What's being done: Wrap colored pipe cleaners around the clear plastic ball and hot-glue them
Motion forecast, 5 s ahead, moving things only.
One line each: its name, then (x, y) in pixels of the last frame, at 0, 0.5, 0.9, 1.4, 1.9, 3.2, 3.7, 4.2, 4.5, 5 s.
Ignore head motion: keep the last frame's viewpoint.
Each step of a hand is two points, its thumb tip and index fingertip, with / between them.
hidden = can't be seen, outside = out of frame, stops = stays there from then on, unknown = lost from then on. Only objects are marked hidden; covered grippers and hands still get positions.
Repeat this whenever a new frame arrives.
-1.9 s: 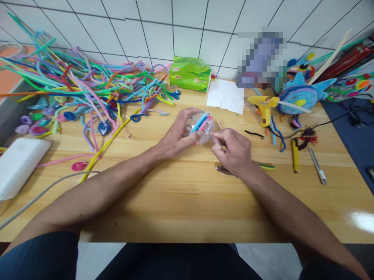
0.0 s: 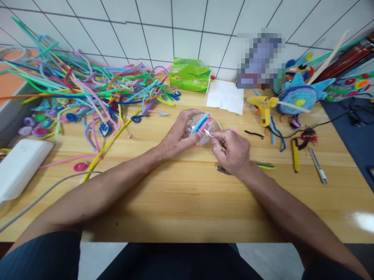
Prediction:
small metal scissors: (213, 138) (212, 138) (213, 138) (213, 138) (212, 138) (227, 127) (228, 132) stops
right hand: (215, 140)/(208, 137) (214, 140)/(206, 138) (215, 139)/(208, 137) (215, 139)/(208, 137) (215, 140)/(207, 138) (231, 129)/(230, 134) unknown

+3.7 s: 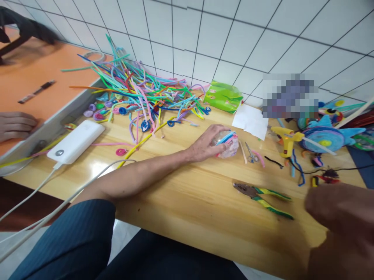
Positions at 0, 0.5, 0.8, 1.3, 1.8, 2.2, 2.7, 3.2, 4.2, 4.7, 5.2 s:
red pipe cleaner: hidden hidden hidden hidden (196, 91) (206, 78) (199, 95) stops

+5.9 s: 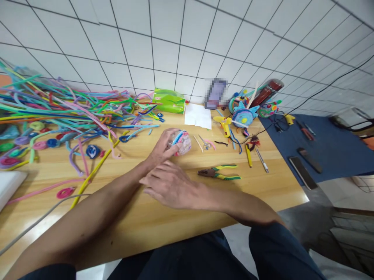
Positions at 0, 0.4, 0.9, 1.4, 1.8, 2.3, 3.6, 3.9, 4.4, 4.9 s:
dark blue pipe cleaner: (236, 141) (236, 141) (236, 141) (236, 141) (244, 152) (263, 148) (218, 129) (218, 125) (217, 123) (202, 128)
right hand: (142, 188)/(142, 184) (185, 171)/(183, 170) (221, 150)/(221, 152) (243, 150)/(244, 155) (254, 164)/(261, 172) (270, 159)/(276, 166) (220, 147)/(220, 144) (218, 140)/(219, 142) (206, 134)/(209, 132) (187, 140)/(191, 137)

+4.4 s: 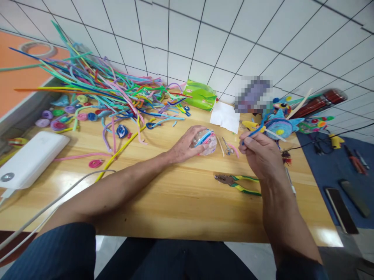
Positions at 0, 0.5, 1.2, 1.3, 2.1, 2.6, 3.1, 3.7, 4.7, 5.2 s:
dark blue pipe cleaner: (257, 130) (238, 132) (236, 133) (235, 133) (236, 131) (236, 130) (235, 131) (231, 129) stops
right hand: (239, 139)/(242, 138) (216, 141)/(219, 139) (211, 144)/(215, 142) (212, 144)/(215, 142) (215, 144)/(216, 142) (214, 144)/(215, 142) (210, 146)/(212, 142) (211, 145)/(213, 144) stops

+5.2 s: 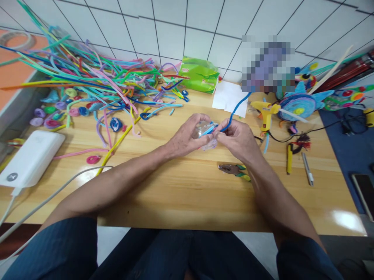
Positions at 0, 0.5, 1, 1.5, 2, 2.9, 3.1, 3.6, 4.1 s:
dark blue pipe cleaner: (233, 114) (229, 110) (222, 132) (223, 131) (228, 130) (226, 131) (225, 132) (228, 135) (228, 132)
right hand: (211, 133)/(216, 133) (218, 128)/(217, 124) (217, 133)/(211, 135) (217, 134)/(215, 136) (218, 133)/(220, 133) (216, 134)/(215, 134) (216, 134)/(216, 135) (217, 137)/(218, 138) (218, 134)/(219, 135)

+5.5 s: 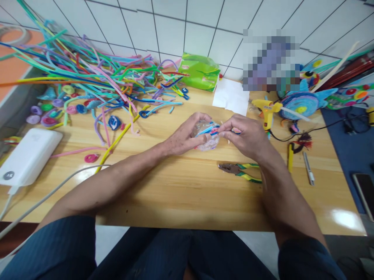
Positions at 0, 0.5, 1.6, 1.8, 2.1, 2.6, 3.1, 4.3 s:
dark blue pipe cleaner: (229, 131) (216, 132) (215, 132) (216, 132) (215, 132) (217, 133) (214, 132) (212, 132)
right hand: (220, 133)/(218, 135) (215, 135)/(221, 135) (212, 137)/(221, 135) (214, 137)/(221, 135) (213, 137)/(221, 134) (217, 137)/(222, 135) (213, 137)/(221, 132) (209, 137)/(218, 133)

